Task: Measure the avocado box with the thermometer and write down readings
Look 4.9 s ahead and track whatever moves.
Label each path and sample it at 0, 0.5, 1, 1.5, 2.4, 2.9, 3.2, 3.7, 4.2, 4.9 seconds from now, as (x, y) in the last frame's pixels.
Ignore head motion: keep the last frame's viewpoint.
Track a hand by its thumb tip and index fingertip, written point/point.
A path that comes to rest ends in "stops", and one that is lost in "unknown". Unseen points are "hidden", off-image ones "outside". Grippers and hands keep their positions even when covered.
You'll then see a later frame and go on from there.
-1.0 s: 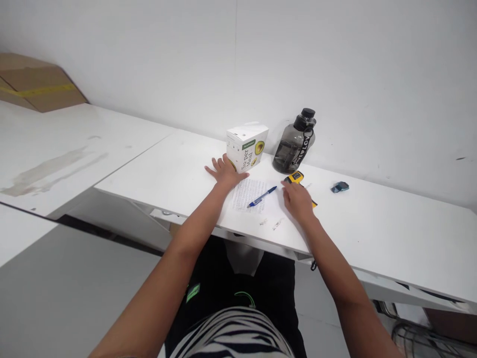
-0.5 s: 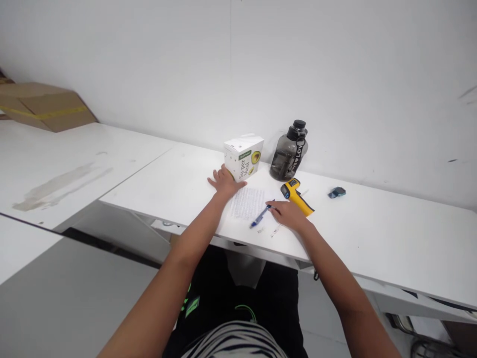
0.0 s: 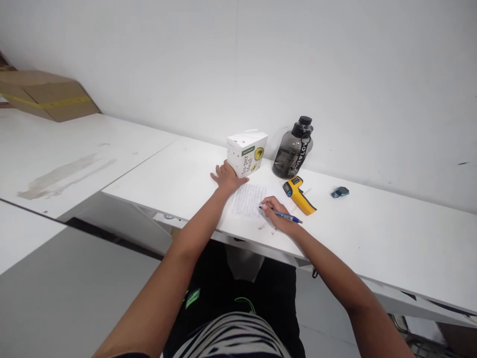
blue pen: (282, 215) (281, 209) (281, 208) (281, 208) (296, 201) (296, 196) (295, 196) (273, 221) (282, 223) (296, 218)
written sheet of paper: (253, 203) (253, 203) (253, 203) (253, 203) (253, 203) (253, 203) (253, 203) (256, 221) (258, 227) (264, 232)
left hand: (247, 179)/(227, 160) (248, 179)/(228, 160) (248, 179)/(228, 160) (248, 180)/(228, 160) (247, 178)/(228, 160) (248, 177)/(235, 168) (249, 178)/(234, 168) (247, 192)/(225, 179) (251, 198)/(242, 180) (256, 196)/(240, 180)
right hand: (260, 205)/(261, 208) (262, 207)/(267, 215) (260, 208)/(268, 217) (263, 206)/(270, 216) (278, 190)/(279, 202) (288, 188)/(276, 193) (284, 189)/(274, 195) (266, 211)/(263, 201) (274, 214)/(279, 202) (282, 203)/(281, 211)

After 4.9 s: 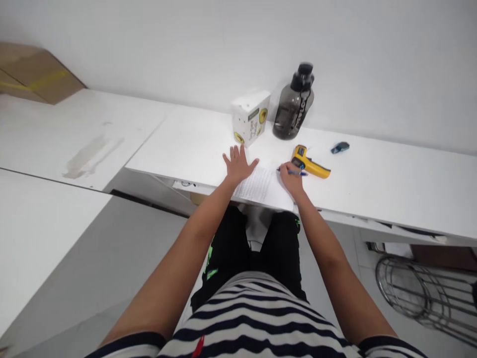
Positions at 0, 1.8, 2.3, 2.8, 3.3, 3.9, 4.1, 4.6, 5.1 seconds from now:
white avocado meal box: (250, 117) (242, 119) (239, 208) (260, 227) (257, 233) (256, 239) (256, 242) (255, 239) (247, 239)
yellow infrared thermometer: (309, 162) (309, 162) (304, 168) (297, 255) (298, 263) (289, 273) (290, 272) (289, 280) (279, 282)
blue pen: (292, 172) (271, 167) stops
left hand: (257, 158)/(241, 145) (241, 127)/(227, 119) (220, 207)/(226, 192) (248, 230)/(235, 210) (244, 237)/(231, 216) (243, 243)/(231, 224) (242, 246)/(233, 228) (239, 251)/(236, 231) (233, 248)/(235, 234)
right hand: (281, 162)/(281, 169) (292, 162)/(285, 155) (295, 173)/(298, 175) (296, 289)/(302, 283) (295, 298)/(296, 287) (291, 307)/(280, 278) (293, 308)/(285, 279) (294, 314)/(290, 290) (287, 320)/(287, 295)

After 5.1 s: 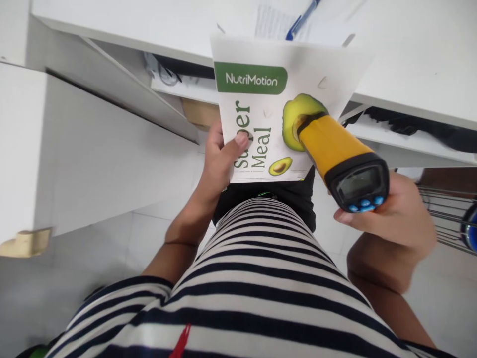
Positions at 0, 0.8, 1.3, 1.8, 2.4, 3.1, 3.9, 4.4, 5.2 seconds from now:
white avocado meal box: (272, 107) (162, 90) (119, 74) outside outside outside stops
yellow infrared thermometer: (343, 164) outside (444, 117) outside outside stops
blue pen: (303, 19) (303, 19) (303, 19) (303, 19) (303, 19) outside outside stops
left hand: (245, 130)/(244, 123) (158, 136)/(147, 92) (122, 136)/(104, 79) outside outside (262, 8)/outside stops
right hand: (329, 216)/(328, 192) (359, 137)/(351, 140) (349, 145)/(353, 125) (376, 51)/(420, 13) (343, 9)/outside outside outside/(332, 18) outside/(332, 19) outside/(335, 17)

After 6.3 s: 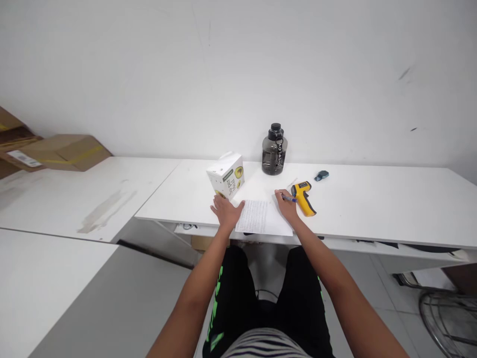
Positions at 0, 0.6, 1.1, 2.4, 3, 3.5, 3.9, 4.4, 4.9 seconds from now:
white avocado meal box: (227, 176) (227, 176) (227, 176) (228, 196) (254, 242) (257, 244) (256, 245) (254, 242) (253, 243)
yellow infrared thermometer: (303, 196) (303, 196) (302, 189) (342, 202) (296, 272) (295, 269) (295, 269) (290, 266) (290, 266)
blue pen: (288, 198) (264, 198) (270, 199) stops
left hand: (242, 201)/(217, 195) (241, 202)/(217, 195) (240, 200)/(219, 193) (222, 207)/(213, 205) (242, 259)/(227, 246) (249, 264)/(231, 247) (249, 265)/(230, 248) (245, 261)/(230, 247) (243, 261)/(228, 247)
right hand: (276, 192)/(275, 196) (274, 198)/(271, 191) (294, 197)/(296, 192) (330, 204)/(333, 210) (292, 288)/(293, 281) (291, 286)/(290, 278) (291, 287)/(290, 278) (285, 284)/(286, 272) (286, 289)/(288, 275)

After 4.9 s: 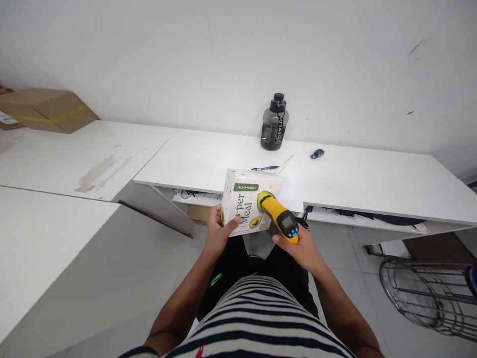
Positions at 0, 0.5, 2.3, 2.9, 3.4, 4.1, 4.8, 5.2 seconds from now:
white avocado meal box: (249, 201) (232, 172) hidden (237, 144) stops
yellow infrared thermometer: (281, 218) (313, 187) (310, 163) (308, 170) stops
blue pen: (265, 168) (265, 168) (265, 168) (299, 174) (286, 167) stops
left hand: (240, 215)/(225, 207) (228, 182)/(209, 180) unknown
right hand: (276, 236)/(278, 229) (308, 197)/(316, 188) (302, 172)/(305, 164) (285, 164)/(284, 172) (276, 160)/(274, 166) (272, 168)/(276, 175) stops

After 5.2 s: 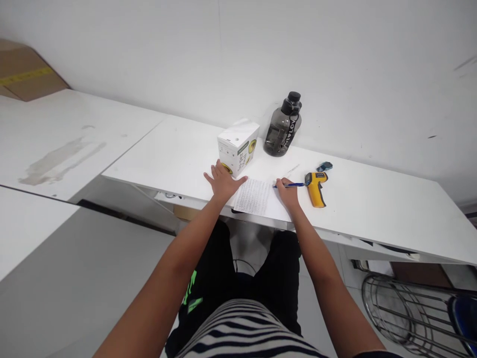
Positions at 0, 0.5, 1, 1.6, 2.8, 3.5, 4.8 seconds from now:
white avocado meal box: (238, 147) (238, 147) (238, 147) (238, 147) (236, 149) (232, 164) (248, 252)
yellow infrared thermometer: (315, 187) (315, 187) (315, 187) (315, 187) (314, 182) (317, 228) (299, 289)
blue pen: (290, 185) (292, 185) (281, 183) (269, 175) (273, 173) (273, 173) hidden
left hand: (247, 177)/(218, 160) (247, 177)/(219, 159) (242, 176)/(221, 162) (240, 175)/(222, 163) (240, 171)/(225, 165) (220, 174)/(221, 173) (220, 268)/(209, 231)
right hand: (277, 179)/(281, 188) (280, 177)/(283, 187) (280, 178)/(281, 173) (279, 180)/(279, 170) (306, 186)/(315, 181) (312, 242)/(307, 236) (304, 353)/(298, 317)

